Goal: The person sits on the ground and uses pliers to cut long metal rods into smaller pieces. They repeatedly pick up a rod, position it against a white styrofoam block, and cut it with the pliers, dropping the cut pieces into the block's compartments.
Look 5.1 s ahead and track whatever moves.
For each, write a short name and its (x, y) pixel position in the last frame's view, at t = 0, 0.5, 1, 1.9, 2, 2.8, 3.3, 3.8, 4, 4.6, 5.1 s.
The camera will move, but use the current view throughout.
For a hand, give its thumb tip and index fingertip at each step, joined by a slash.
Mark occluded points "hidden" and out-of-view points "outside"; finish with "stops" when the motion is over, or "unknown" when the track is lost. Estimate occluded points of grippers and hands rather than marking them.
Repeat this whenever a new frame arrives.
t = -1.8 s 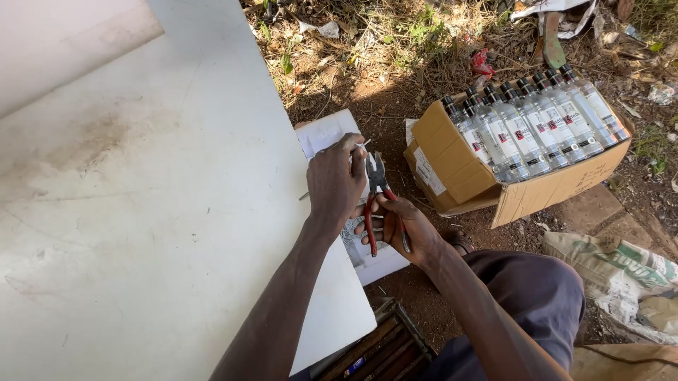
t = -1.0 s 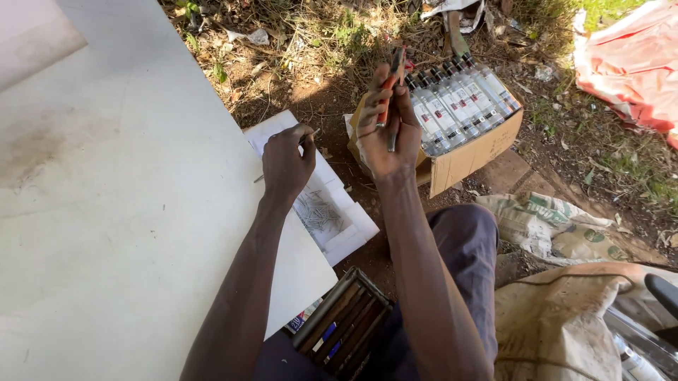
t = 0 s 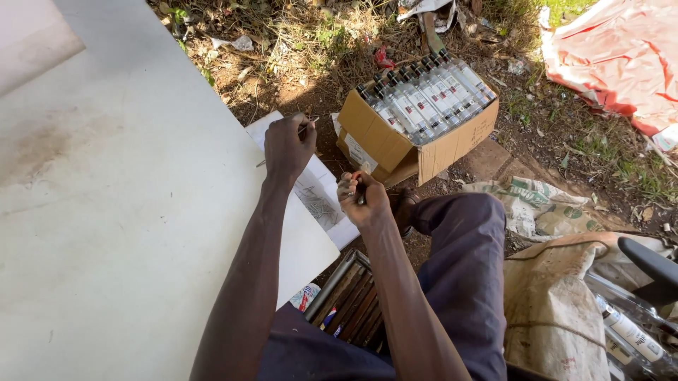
red-handled pliers: (357, 186) (367, 166) (341, 168) (332, 150) (332, 148) (332, 149) (329, 146) (332, 151) (337, 151) (335, 152) (328, 168)
short metal rod: (288, 142) (295, 132) (308, 129) (311, 130) (313, 129) (316, 137) (315, 133) (310, 130) (311, 130) (311, 131) (294, 135)
left hand: (308, 124)/(310, 134) (306, 125)/(313, 119) (311, 130)/(320, 124) (308, 134)/(313, 130) (309, 134)/(315, 131) (310, 136)/(313, 149) (311, 134)/(311, 150) (306, 131)/(308, 147) (306, 133)/(309, 146) (305, 135)/(308, 148) (297, 128)/(302, 139)
right hand: (361, 173)/(360, 179) (373, 156)/(371, 177) (338, 165)/(330, 183) (327, 157)/(324, 168) (328, 154)/(325, 167) (326, 154)/(331, 173) (327, 147)/(329, 173) (328, 159)/(327, 173) (333, 157)/(338, 172) (333, 159)/(345, 177) (328, 164)/(333, 181)

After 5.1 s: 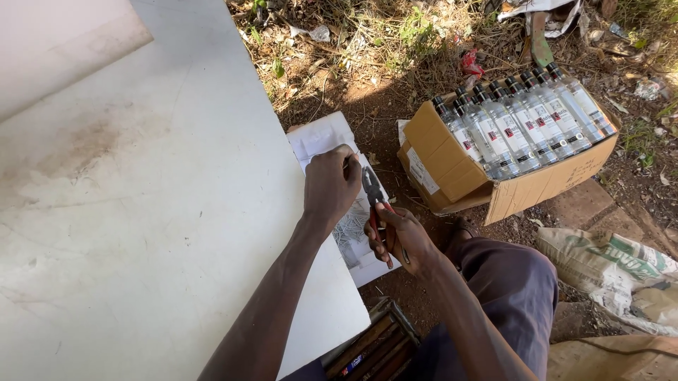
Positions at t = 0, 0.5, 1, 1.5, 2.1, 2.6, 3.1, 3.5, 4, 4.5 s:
red-handled pliers: (378, 207) (389, 205) (390, 189) (402, 185) (390, 188) (385, 189) (390, 184) (386, 184) (395, 189) (388, 205)
short metal rod: (345, 167) (349, 161) (361, 162) (377, 166) (378, 171) (377, 173) (382, 166) (377, 168) (372, 161) (366, 167)
left hand: (351, 160)/(354, 173) (353, 157)/(364, 146) (356, 168)/(365, 164) (363, 177)/(370, 169) (364, 178)/(370, 181) (365, 183)/(370, 176) (368, 178)/(371, 189) (362, 172)/(363, 191) (359, 168)/(364, 179) (370, 158)/(376, 178)
right hand: (379, 202)/(381, 223) (388, 202)/(387, 219) (382, 202)/(381, 209) (392, 193)/(394, 213) (383, 197)/(380, 209) (380, 198)/(383, 218) (377, 191)/(385, 208) (381, 196)/(383, 217) (389, 198)/(390, 219) (398, 194)/(393, 229)

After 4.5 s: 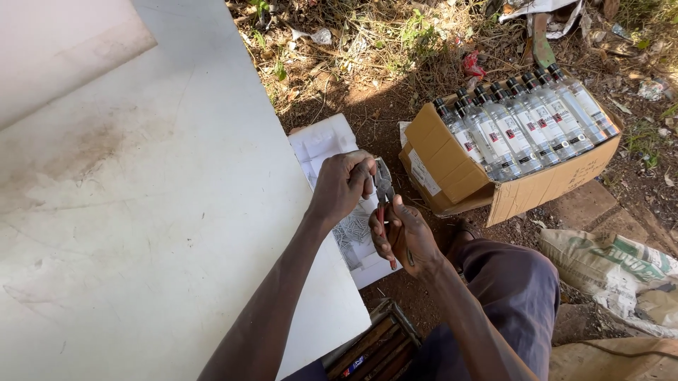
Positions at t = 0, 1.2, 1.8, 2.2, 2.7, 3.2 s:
red-handled pliers: (388, 205) (397, 197) (388, 217) (402, 205) stops
short metal rod: (367, 167) (354, 163) (358, 159) (356, 168) (346, 164) (336, 159)
left hand: (371, 159)/(376, 179) (355, 155)/(360, 173) (355, 164)/(361, 155) (358, 173)/(361, 166) (356, 168)/(355, 150) (345, 149)/(350, 132)
right hand: (398, 194)/(393, 229) (389, 196)/(392, 225) (385, 208)/(389, 232) (403, 196)/(401, 218) stops

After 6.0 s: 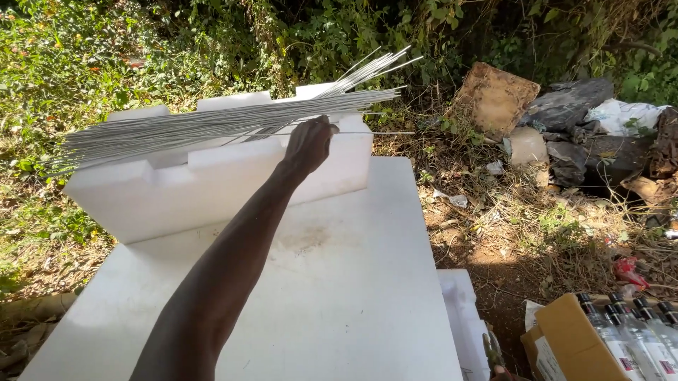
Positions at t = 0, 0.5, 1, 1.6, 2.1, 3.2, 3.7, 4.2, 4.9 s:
red-handled pliers: hidden outside outside outside (553, 380) (555, 377) (548, 373) outside outside
long metal rod: (278, 134) (333, 261) (342, 342) (349, 341) (362, 354) (357, 361) (355, 359) (351, 372) (356, 377)
left hand: (330, 133)/(334, 136) (421, 259)/(433, 257) (480, 353)/(487, 338) (521, 349)/(523, 345) (532, 357)/(531, 355) (534, 354)/(526, 370) (533, 356)/(528, 367) (527, 351)/(524, 347) (520, 347)/(520, 347)

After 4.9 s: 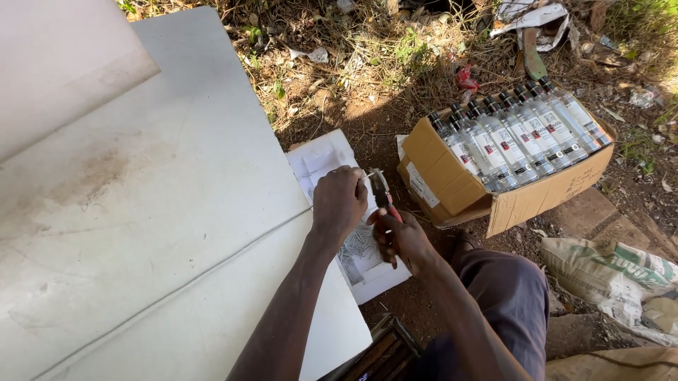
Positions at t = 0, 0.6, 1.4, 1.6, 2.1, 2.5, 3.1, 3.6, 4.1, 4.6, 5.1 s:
red-handled pliers: (387, 208) (373, 231) (388, 207) (384, 203) (385, 200) (385, 201) (395, 204) (392, 206) (382, 234) (384, 229) (410, 212)
left hand: (358, 183)/(360, 184) (352, 176)/(354, 172) (357, 187)/(360, 184) (365, 192)/(366, 194) (369, 194)/(368, 198) (371, 192)/(369, 206) (364, 188)/(365, 194) (364, 185)/(364, 191) (358, 175)/(358, 173) (356, 176)/(357, 173) (361, 182)/(365, 182)
right hand: (382, 210)/(377, 222) (368, 220)/(353, 233) (380, 215)/(378, 221) (379, 214)/(376, 223) (377, 209)/(381, 226) (379, 209)/(379, 228) (387, 211)/(384, 228) (389, 215)/(389, 220) (374, 230)/(371, 239) (381, 223)/(374, 230) (405, 212)/(402, 226)

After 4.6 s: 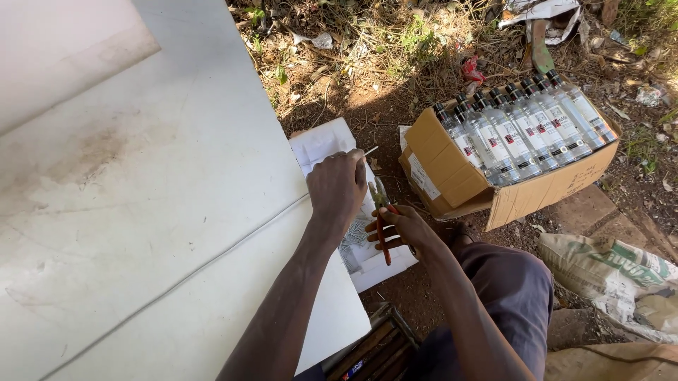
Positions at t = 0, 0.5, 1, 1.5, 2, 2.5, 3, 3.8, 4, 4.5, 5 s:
red-handled pliers: (385, 217) (411, 200) (385, 191) (384, 178) (384, 180) (395, 194) (390, 195) (384, 204) (385, 199) (372, 223) (378, 218)
long metal rod: (210, 262) (210, 264) (205, 260) (203, 257) (196, 250) (199, 245) (200, 248) (189, 224) (189, 218) (189, 242) (193, 244)
left hand: (357, 163)/(358, 160) (362, 168)/(366, 168) (361, 172)/(364, 172) (364, 174)/(366, 179) (367, 173)/(369, 179) (365, 172)/(370, 170) (361, 172)/(363, 180) (357, 170)/(358, 171) (352, 166)/(355, 166) (349, 162)/(354, 158) (349, 161)/(353, 154)
right hand: (381, 211)/(374, 218) (407, 200)/(403, 214) (378, 193)/(376, 210) (379, 188)/(381, 207) (382, 204)/(376, 205) (388, 206)/(386, 222) (389, 210)/(389, 206) (380, 208)/(368, 214) (382, 208)/(374, 214) (363, 221)/(359, 231) (373, 212)/(366, 221)

